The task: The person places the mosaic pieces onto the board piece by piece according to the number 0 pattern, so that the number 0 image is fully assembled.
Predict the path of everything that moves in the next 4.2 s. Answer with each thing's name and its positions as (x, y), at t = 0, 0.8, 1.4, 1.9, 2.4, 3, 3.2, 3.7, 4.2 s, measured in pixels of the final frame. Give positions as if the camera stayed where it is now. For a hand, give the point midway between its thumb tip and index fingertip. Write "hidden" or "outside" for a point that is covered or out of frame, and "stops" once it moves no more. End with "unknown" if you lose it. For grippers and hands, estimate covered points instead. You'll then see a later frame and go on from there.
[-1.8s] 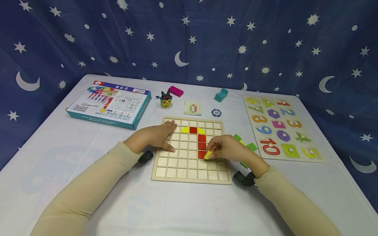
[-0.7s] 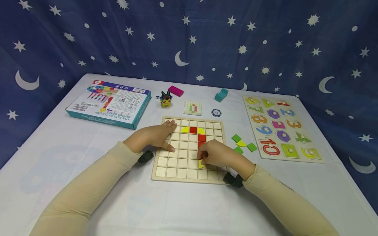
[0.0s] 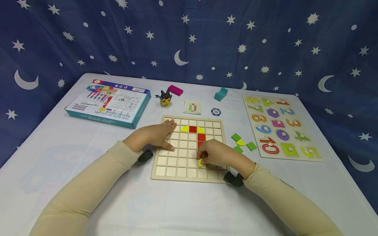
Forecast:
green square tile: (245, 163) (245, 163) (245, 162) (240, 159) (228, 158) (201, 157) (195, 158) (193, 162) (192, 163)
right hand: (199, 163) (235, 153) (241, 165) (238, 160) (227, 156) (199, 155) (193, 156) (189, 162) (197, 156)

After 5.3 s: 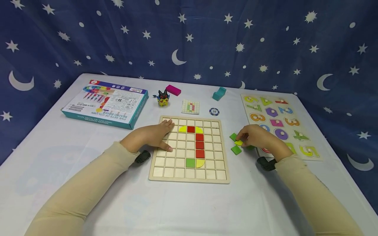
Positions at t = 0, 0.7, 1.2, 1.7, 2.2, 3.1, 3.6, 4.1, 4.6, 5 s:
yellow quarter-circle tile: (239, 142) (237, 141) (232, 140) (206, 144) (187, 152) (181, 161) stops
right hand: (238, 143) (235, 144) (228, 139) (204, 143) (185, 152) (178, 161) (177, 161) (179, 158) (210, 144) (231, 149)

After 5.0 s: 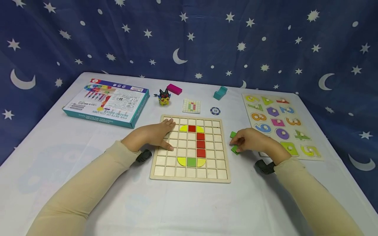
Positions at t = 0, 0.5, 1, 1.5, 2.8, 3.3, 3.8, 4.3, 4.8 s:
green square tile: (235, 149) (235, 150) (228, 146) (209, 136) (183, 136) stops
green square tile: (233, 134) (233, 134) (233, 134) (233, 134) (233, 134) (233, 134) (234, 135) (233, 135) (221, 135)
right hand: (232, 148) (233, 151) (225, 144) (203, 132) (181, 134) (206, 129) (230, 135) (231, 136) (219, 134)

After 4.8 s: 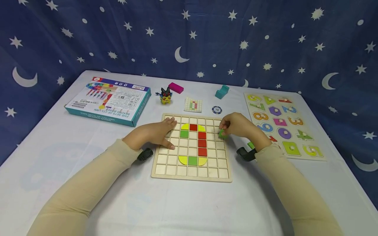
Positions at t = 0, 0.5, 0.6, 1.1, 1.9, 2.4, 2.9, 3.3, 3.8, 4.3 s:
green square tile: (222, 134) (190, 138) (186, 140) (183, 143) (183, 142) (183, 142) (183, 142) (183, 142) (183, 142) hidden
green square tile: (252, 145) (252, 145) (252, 145) (252, 145) (252, 145) (252, 145) (238, 144) (213, 143) (186, 147) (183, 151)
right hand: (221, 133) (187, 137) (183, 139) (180, 142) (239, 140) (247, 146) (235, 143) (211, 141) (183, 145) (180, 149)

